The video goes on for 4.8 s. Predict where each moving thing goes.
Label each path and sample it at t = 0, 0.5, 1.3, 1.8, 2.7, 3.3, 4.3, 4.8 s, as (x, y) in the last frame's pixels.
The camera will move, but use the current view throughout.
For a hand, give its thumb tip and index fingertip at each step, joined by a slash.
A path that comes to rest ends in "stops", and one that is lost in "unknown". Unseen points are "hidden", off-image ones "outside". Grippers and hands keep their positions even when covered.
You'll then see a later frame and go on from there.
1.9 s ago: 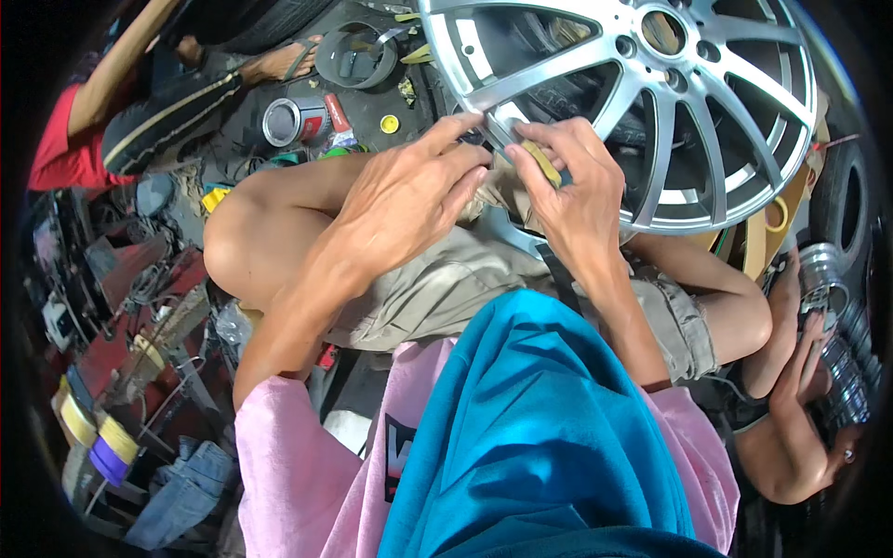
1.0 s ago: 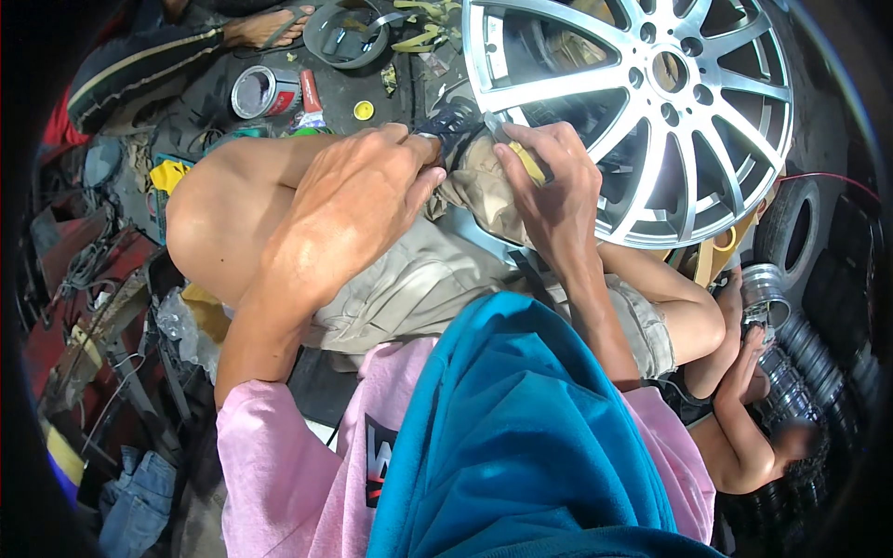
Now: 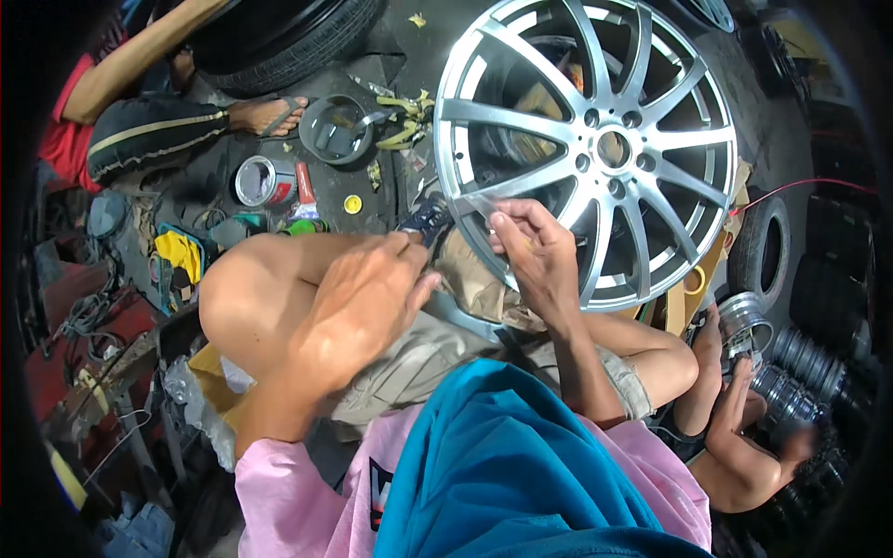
small scraper blade with yellow handle: (488, 212) (483, 246) (522, 247) (475, 197) (480, 203) (482, 208) (528, 184) (690, 222)
left hand: (427, 279)/(426, 252) (451, 256)/(437, 227) (440, 62)/(385, 66) (305, 134)/(281, 158) (324, 146)/(296, 158) (320, 140)/(295, 159) (360, 159)/(335, 159) (502, 149)/(509, 109)
right hand: (491, 222)/(493, 215) (488, 249)/(491, 243) (532, 261)/(530, 246) (494, 211)/(487, 197) (494, 215)/(492, 201) (495, 217)/(492, 204) (538, 198)/(543, 187) (696, 212)/(694, 204)

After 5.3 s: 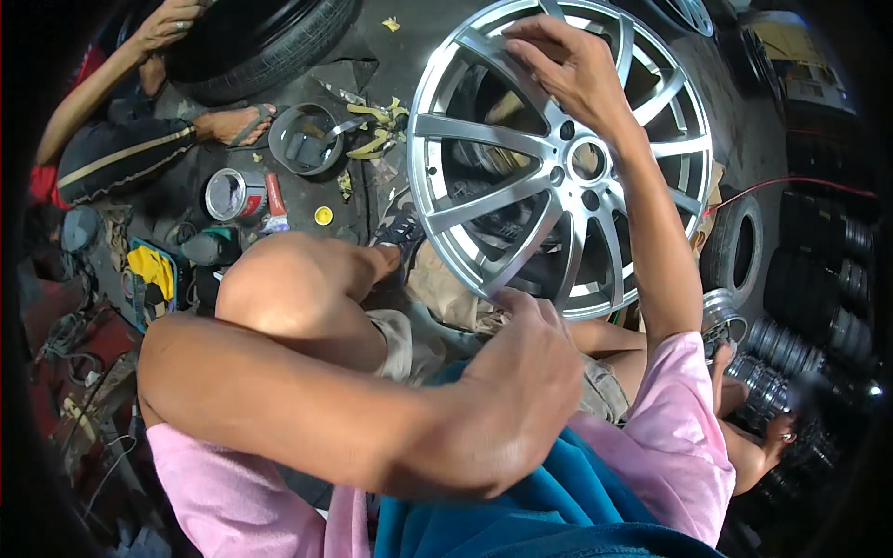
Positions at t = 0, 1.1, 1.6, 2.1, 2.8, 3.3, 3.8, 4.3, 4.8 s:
silver alloy wheel rim: (580, 160) (558, 146) stops
small scraper blade with yellow handle: (505, 38) (481, 42) (482, 40) (478, 40) (493, 31) (490, 33) (484, 32) (471, 30) (472, 30)
left hand: (507, 396)/(496, 372) (491, 383)/(474, 334) (492, 385)/(478, 345) (487, 386)/(474, 340) (493, 383)/(481, 330) (492, 386)/(476, 330) (494, 390)/(481, 330) (493, 386)/(483, 323) (504, 394)/(492, 346)
right hand: (513, 45)/(508, 31) (486, 55)/(483, 42) (489, 46)/(491, 36) (490, 42)/(488, 30) (492, 35)/(496, 21) (489, 37)/(492, 23) (488, 33)/(491, 19) (483, 31)/(482, 24) (480, 31)/(480, 26)

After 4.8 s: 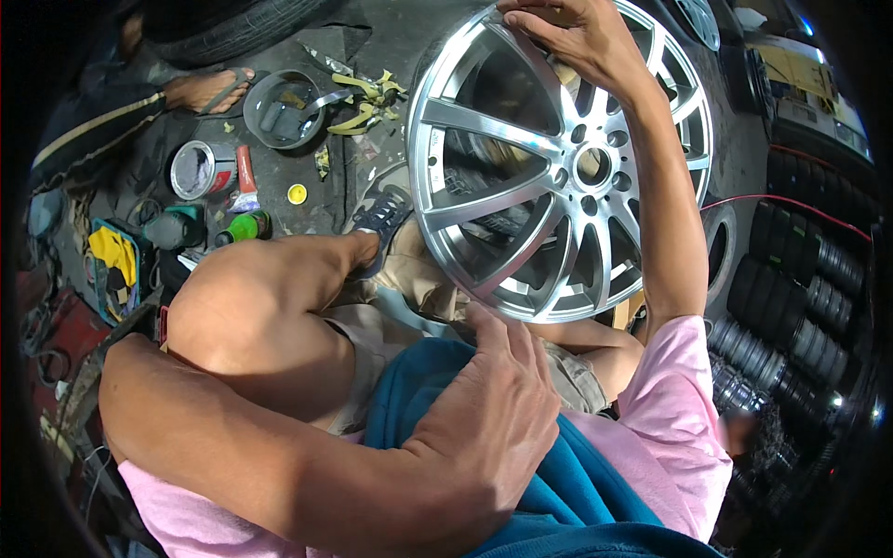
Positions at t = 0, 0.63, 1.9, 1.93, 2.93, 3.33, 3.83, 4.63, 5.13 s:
silver alloy wheel rim: (582, 163) (589, 168) (607, 181) (608, 183) (614, 190) (616, 188) (612, 189) (619, 179) (609, 170)
small scraper blade with yellow handle: (505, 14) (519, 30) (570, 103) (571, 106) (575, 154) (540, 148) (517, 140) (570, 45) (596, 1)
left hand: (512, 417)/(498, 365) (511, 405)/(498, 352) (477, 377)/(485, 332) (477, 376)/(486, 332) (467, 361)/(471, 342) (468, 362)/(474, 339) (486, 357)/(480, 336) (468, 375)/(472, 347) (468, 379)/(469, 351)
right hand: (516, 17)/(513, 11) (537, 36)/(531, 29) (577, 114)/(572, 100) (578, 119)/(574, 106) (566, 154)/(569, 141) (540, 148)/(542, 136) (510, 136)/(517, 123) (603, 46)/(604, 41) outside

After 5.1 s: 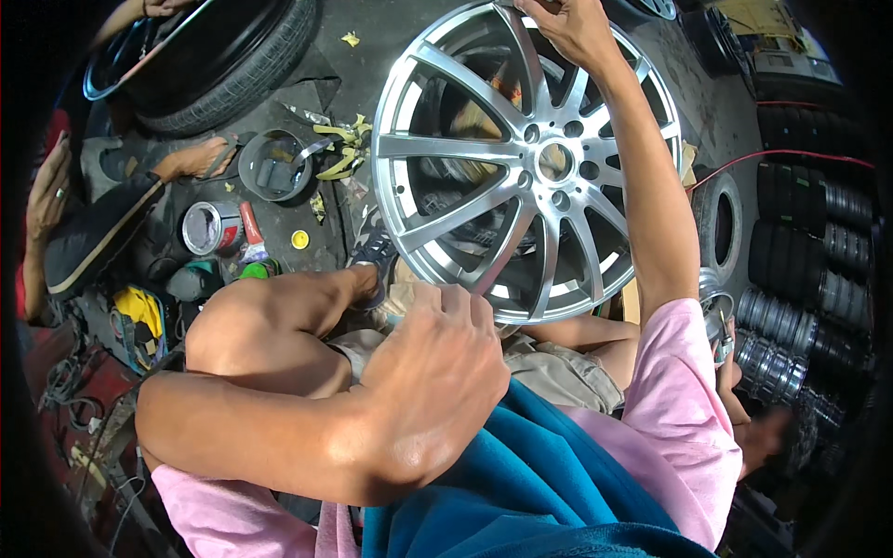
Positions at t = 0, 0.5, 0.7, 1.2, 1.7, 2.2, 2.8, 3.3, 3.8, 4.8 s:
silver alloy wheel rim: (547, 160) (548, 162) (547, 162) (550, 163) (554, 167) (551, 166) (558, 170) (558, 169) (563, 170) (536, 154)
small scraper blade with yellow handle: (516, 4) (516, 7) (518, 12) (523, 24) (528, 34) (542, 96) (543, 112) (533, 122) (521, 113) (591, 299)
left hand: (448, 379)/(446, 353) (448, 379)/(445, 351) (449, 385)/(444, 356) (451, 371)/(443, 351) (453, 354)/(453, 330) (449, 354)/(450, 333) (452, 360)/(452, 340) (452, 369)/(444, 355) (459, 356)/(449, 329) (439, 155)/(433, 128)
right hand: (521, 0)/outside (522, 0)/outside (522, 1)/outside (536, 26)/(538, 24) (540, 35)/(539, 28) (553, 106)/(548, 91) (549, 121)/(550, 110) (533, 129)/(536, 124) (522, 117)/(527, 116) (587, 281)/(569, 289)

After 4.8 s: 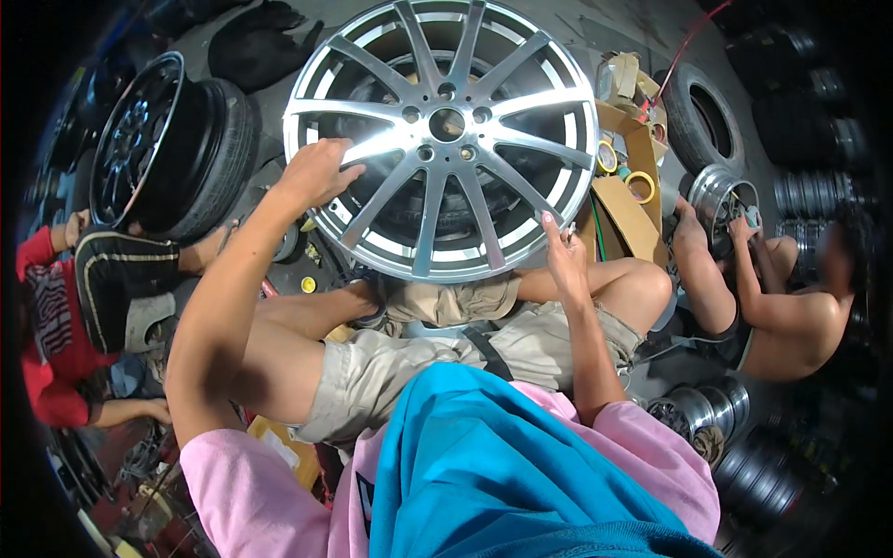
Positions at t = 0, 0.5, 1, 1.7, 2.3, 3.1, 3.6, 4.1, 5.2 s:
silver alloy wheel rim: (445, 128) (451, 138) (476, 138) (465, 137) stops
small scraper blade with yellow handle: (565, 232) hidden hidden (429, 215) (445, 163) (411, 164) (356, 173) (346, 177) (374, 235)
left hand: (358, 168)/(347, 152) (378, 182)/(361, 178) (424, 219)/(411, 203) (414, 211)/(401, 222) (424, 211)/(416, 204) (406, 222)/(388, 217) (380, 247)/(365, 223) (368, 255)/(355, 224) (327, 214)/(316, 224)
right hand: (548, 215)/(541, 232) (559, 219)/(560, 215) (604, 182)/(613, 186) (433, 222)/(433, 218) (440, 168)/(446, 152) (407, 178)/(413, 156) (369, 189)/(365, 170) (358, 196)/(355, 171) (386, 245)/(386, 231)

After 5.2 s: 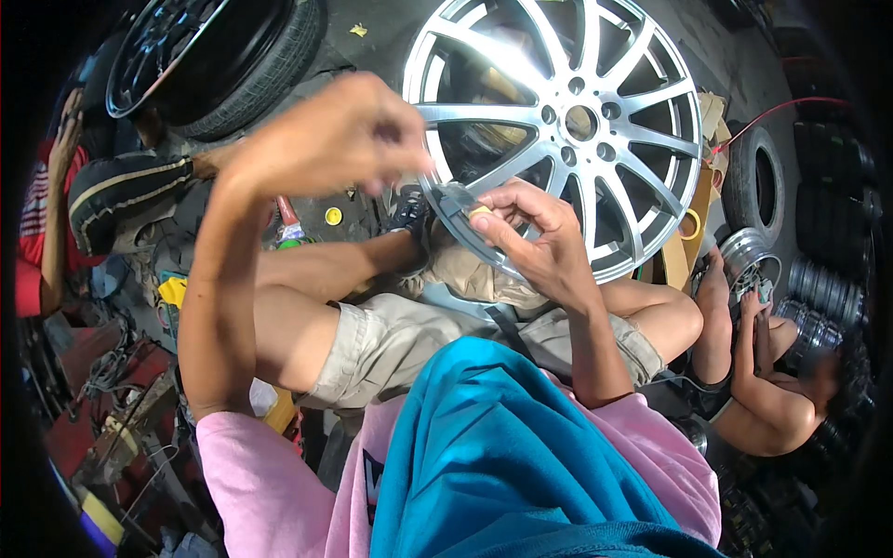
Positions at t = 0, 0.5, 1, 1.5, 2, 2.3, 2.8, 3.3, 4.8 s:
small scraper blade with yellow handle: (466, 202) (479, 182) (504, 192) (563, 135) (483, 31) (476, 30) (463, 38) (462, 40) (549, 1)
left hand: (430, 164)/(407, 171) (414, 124)/(419, 94) (481, 86)/(455, 76) (475, 287)/(475, 280) (493, 317)/(484, 285) (494, 314)/(481, 284) (495, 305)/(481, 272) (495, 298)/(482, 267) (474, 275)/(476, 263)
right hand: (479, 219)/(478, 201) (490, 202)/(491, 186) (511, 213)/(513, 199) (570, 144)/(567, 137) (495, 28)/(495, 19) (480, 25)/(482, 20) (478, 42)/(477, 31) (476, 43)/(474, 31) outside

